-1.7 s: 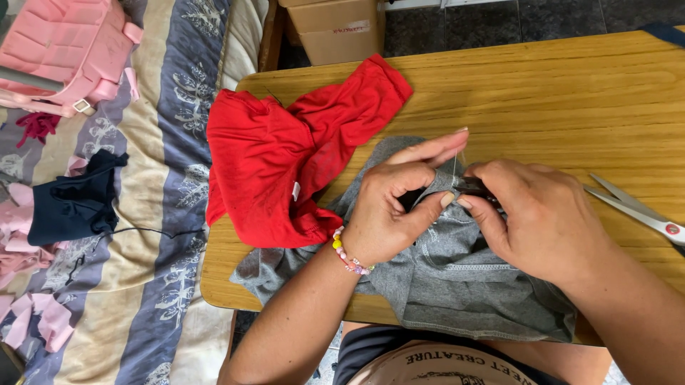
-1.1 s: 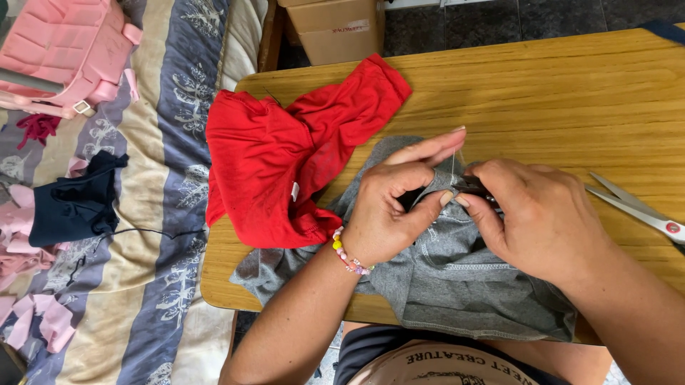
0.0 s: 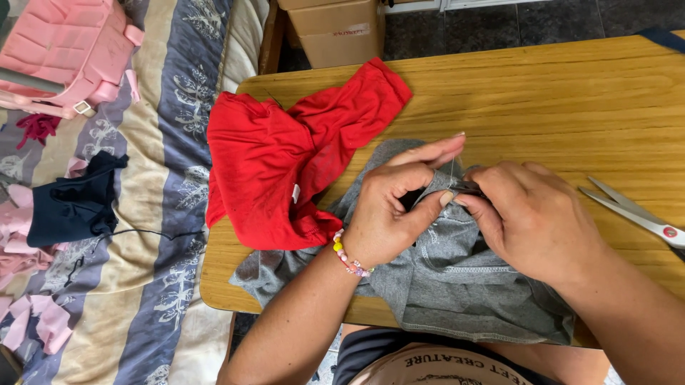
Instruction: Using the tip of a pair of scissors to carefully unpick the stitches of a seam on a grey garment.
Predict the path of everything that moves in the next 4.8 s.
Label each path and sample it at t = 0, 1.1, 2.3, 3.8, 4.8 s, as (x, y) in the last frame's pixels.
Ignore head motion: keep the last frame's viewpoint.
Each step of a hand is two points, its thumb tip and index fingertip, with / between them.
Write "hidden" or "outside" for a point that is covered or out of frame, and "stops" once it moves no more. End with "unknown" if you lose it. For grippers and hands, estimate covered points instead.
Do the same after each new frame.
small dark thread snips: (474, 188) (499, 202) (497, 211) (490, 177) (477, 184)
left hand: (449, 191)/(423, 211) (455, 216)/(417, 219) (454, 196)/(456, 198) (449, 179)/(408, 200) (452, 184)/(407, 201)
right hand: (461, 199)/(476, 187) (486, 188)/(473, 184) (451, 214)/(456, 216) (472, 179)/(480, 136) (458, 189)/(457, 151)

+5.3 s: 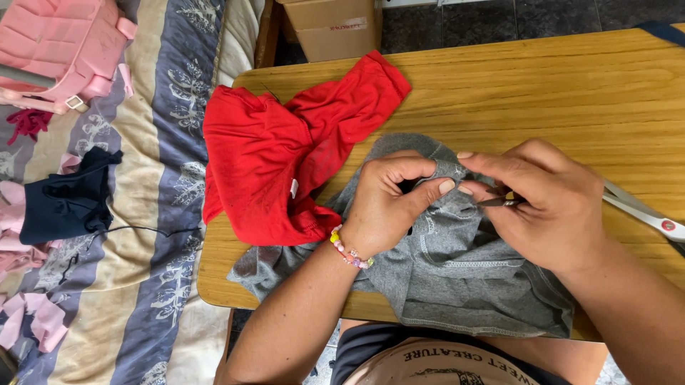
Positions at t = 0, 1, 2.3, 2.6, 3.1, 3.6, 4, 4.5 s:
small dark thread snips: (505, 199) (554, 185) (542, 173) (548, 165) (591, 131) (488, 175) stops
right hand: (464, 181)/(468, 156) (498, 160)/(504, 157) (483, 159)/(490, 163) (492, 160)/(494, 158) (538, 113)/(556, 108) (469, 178)/(476, 140) (464, 178)/(468, 139) (463, 178)/(469, 139)

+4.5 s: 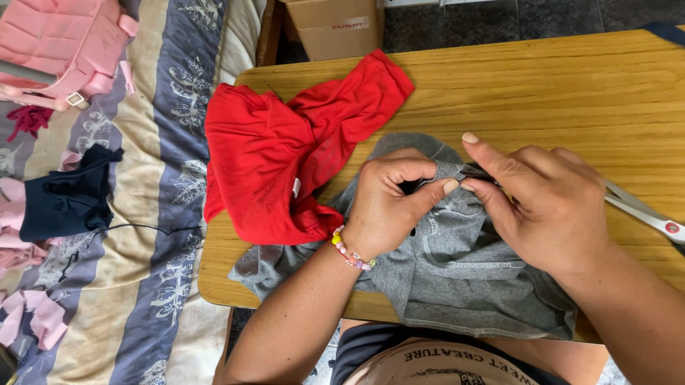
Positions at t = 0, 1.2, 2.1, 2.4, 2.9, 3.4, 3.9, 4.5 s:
small dark thread snips: (486, 175) (516, 188) (487, 172) stops
left hand: (457, 181)/(431, 195) (456, 183)/(445, 189) (449, 173)/(426, 190) (452, 175)/(430, 190) (454, 178)/(429, 193) (452, 177)/(430, 192) (455, 180)/(435, 191) (456, 181)/(446, 192)
right hand: (466, 178)/(472, 138) (469, 179)/(472, 168) (469, 178)/(467, 137) stops

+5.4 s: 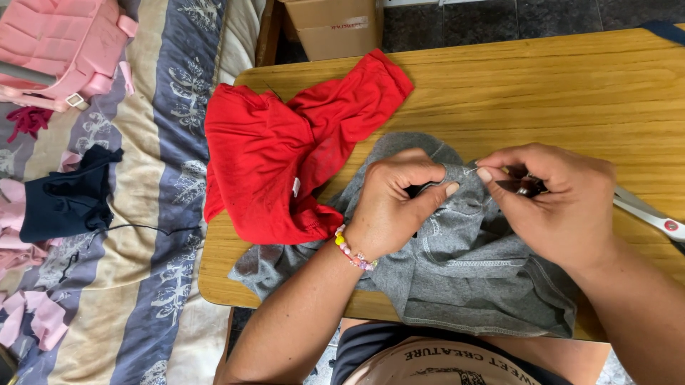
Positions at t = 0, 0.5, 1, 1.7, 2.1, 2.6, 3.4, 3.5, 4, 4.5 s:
small dark thread snips: (526, 186) (524, 153) (492, 176) (489, 174) (487, 176) (485, 189) (519, 186) (523, 185) (543, 174) (493, 174)
left hand: (457, 184)/(439, 195) (455, 184)/(435, 194) (449, 180)/(432, 192) (450, 179)/(435, 189) (452, 182)/(430, 195) (454, 190)/(414, 200) (453, 182)/(447, 183) (454, 184)/(450, 186) (455, 186)/(449, 189) (448, 175)/(436, 185)
right hand: (482, 171)/(484, 163) (480, 170)/(506, 117) (466, 180)/(472, 141) (465, 179)/(472, 141) (464, 182)/(471, 144) (469, 180)/(464, 161) (467, 182)/(470, 160) (474, 175)/(478, 167) (500, 150)/(504, 152) (468, 177)/(472, 134)

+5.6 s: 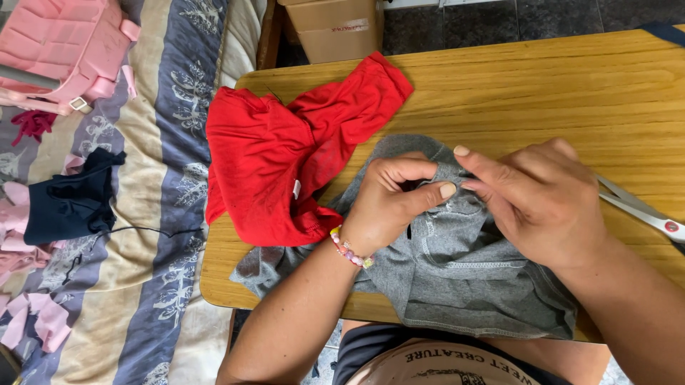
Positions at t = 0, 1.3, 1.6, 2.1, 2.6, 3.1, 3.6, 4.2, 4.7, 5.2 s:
small dark thread snips: (483, 182) (531, 160) (488, 171) (487, 170) (487, 172) (519, 186) (523, 190) (528, 181) (501, 191) (520, 171)
left hand: (456, 186)/(412, 200) (447, 184)/(457, 179) (442, 173)/(449, 171) (439, 173)/(448, 172) (446, 182)/(454, 179) (438, 175)/(455, 170) (433, 185)/(442, 192) (428, 184)/(454, 182) (455, 175)/(430, 196) (456, 182)/(439, 189)
right hand: (466, 177)/(464, 154) (481, 167)/(516, 123) (469, 177)/(470, 136) (467, 174)/(468, 133) (470, 176)/(470, 135) (473, 188)/(490, 141) (491, 167)/(492, 165) (488, 162)/(493, 166) (463, 185)/(465, 182) (492, 160)/(496, 156)

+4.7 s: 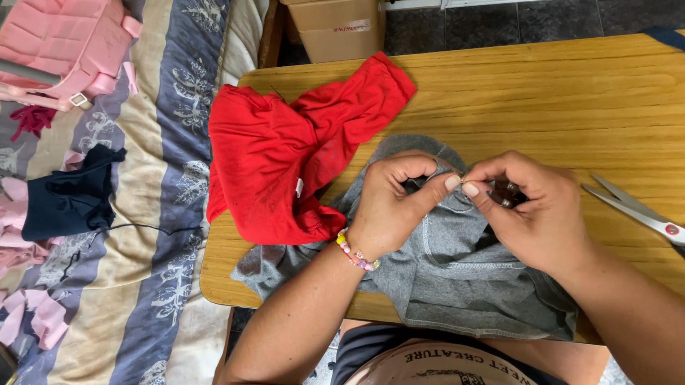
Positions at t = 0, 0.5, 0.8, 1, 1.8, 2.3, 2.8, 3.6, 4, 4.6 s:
small dark thread snips: (504, 192) (523, 174) (497, 173) (483, 177) (486, 176) (486, 177) (479, 178) (519, 181) (534, 182) (485, 175)
left hand: (459, 177)/(434, 197) (460, 183)/(442, 190) (451, 173)/(432, 186) (453, 173)/(431, 188) (454, 176)/(432, 190) (458, 179)/(430, 199) (461, 182)/(454, 187) (460, 184)/(449, 190) (464, 189)/(448, 196) (450, 173)/(434, 187)
right hand: (467, 186)/(469, 183) (495, 162)/(499, 158) (475, 176)/(484, 140) (466, 179)/(468, 146) (467, 177)/(471, 143) (470, 176)/(474, 146) (475, 185)/(464, 157) (468, 187)/(473, 161) (493, 165)/(500, 163) (468, 180)/(469, 139)

